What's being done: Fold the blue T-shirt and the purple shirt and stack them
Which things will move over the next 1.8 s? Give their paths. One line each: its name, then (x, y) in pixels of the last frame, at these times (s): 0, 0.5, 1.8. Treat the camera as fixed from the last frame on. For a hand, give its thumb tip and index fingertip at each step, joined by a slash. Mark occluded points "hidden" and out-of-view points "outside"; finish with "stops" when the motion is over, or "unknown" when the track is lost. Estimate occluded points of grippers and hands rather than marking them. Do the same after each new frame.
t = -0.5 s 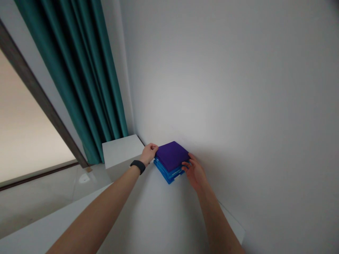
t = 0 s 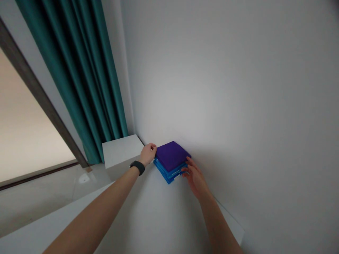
left hand: (157, 147)/(158, 147) (181, 162)/(182, 154) (161, 154)/(159, 145)
right hand: (188, 165)/(188, 158) (192, 177)/(190, 169) (164, 155)/(162, 146)

